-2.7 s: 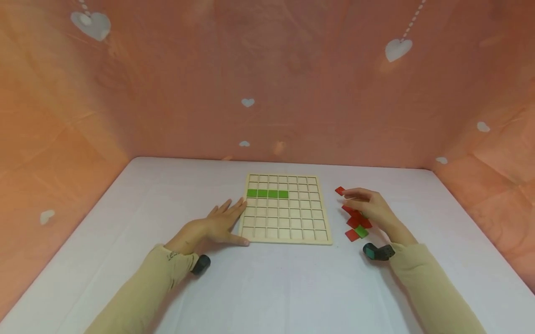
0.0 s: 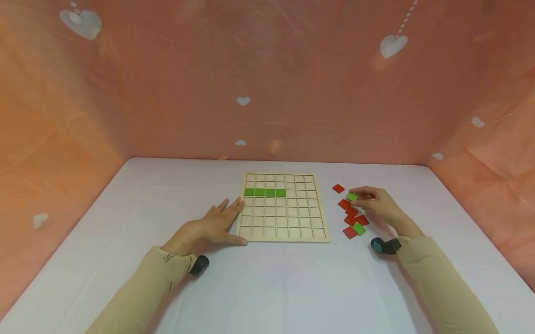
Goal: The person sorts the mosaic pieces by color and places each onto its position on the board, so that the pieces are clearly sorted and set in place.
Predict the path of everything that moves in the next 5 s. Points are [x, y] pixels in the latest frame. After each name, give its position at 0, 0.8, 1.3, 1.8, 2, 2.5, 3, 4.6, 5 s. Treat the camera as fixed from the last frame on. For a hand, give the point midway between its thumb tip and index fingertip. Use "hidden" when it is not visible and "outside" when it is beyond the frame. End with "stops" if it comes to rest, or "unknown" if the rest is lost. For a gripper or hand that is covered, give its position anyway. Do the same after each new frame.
green square tile: [352, 197] [333, 194] [322, 193] [312, 193] [309, 192] [301, 191] [295, 190] [291, 193] [291, 193]
right hand: [346, 197] [328, 193] [318, 193] [308, 193] [304, 192] [296, 191] stops

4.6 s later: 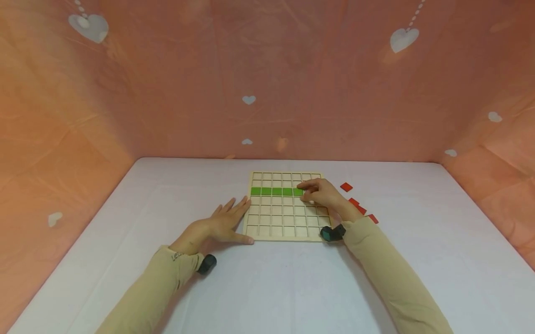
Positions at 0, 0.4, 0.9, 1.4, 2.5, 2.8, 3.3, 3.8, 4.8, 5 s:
right hand: [296, 193] [299, 190] [309, 189] [318, 191] [338, 199] [345, 200] [355, 207] [363, 219] [362, 229] [361, 227]

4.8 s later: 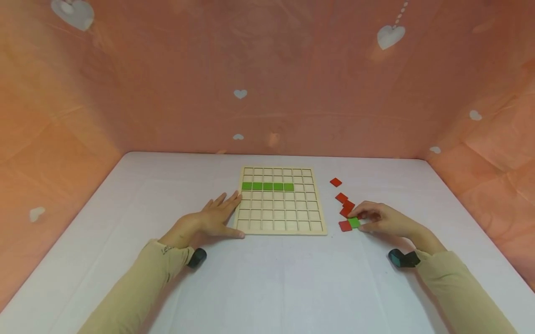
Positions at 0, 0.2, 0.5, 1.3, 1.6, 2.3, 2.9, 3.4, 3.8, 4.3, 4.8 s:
green square tile: [354, 223] [351, 220] [351, 216] [339, 205] [334, 202] [324, 195] [316, 192] [308, 189] [304, 186] stops
right hand: [350, 223] [350, 222] [348, 218] [335, 207] [330, 203] [320, 196] [311, 192] [304, 189] [301, 187] stops

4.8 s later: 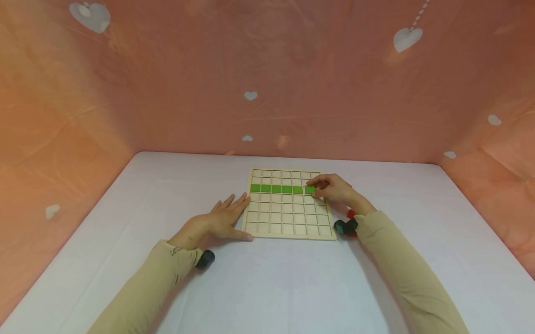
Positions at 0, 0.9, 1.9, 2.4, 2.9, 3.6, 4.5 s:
red square tile: hidden hidden hidden [345, 185] [344, 188] [343, 189] [331, 186]
right hand: [306, 190] [315, 186] [338, 180] [341, 184] [341, 189] [339, 190] [326, 186]

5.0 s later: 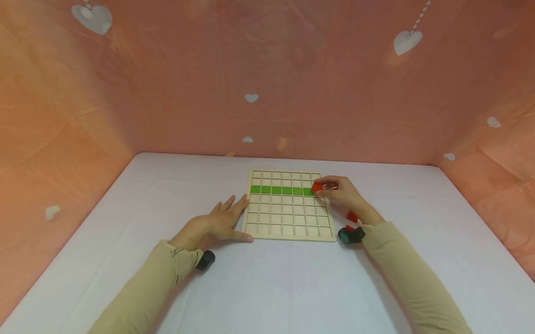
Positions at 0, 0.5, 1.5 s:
red square tile: [317, 187] [302, 188] [277, 191]
right hand: [312, 187] [297, 188] [273, 191]

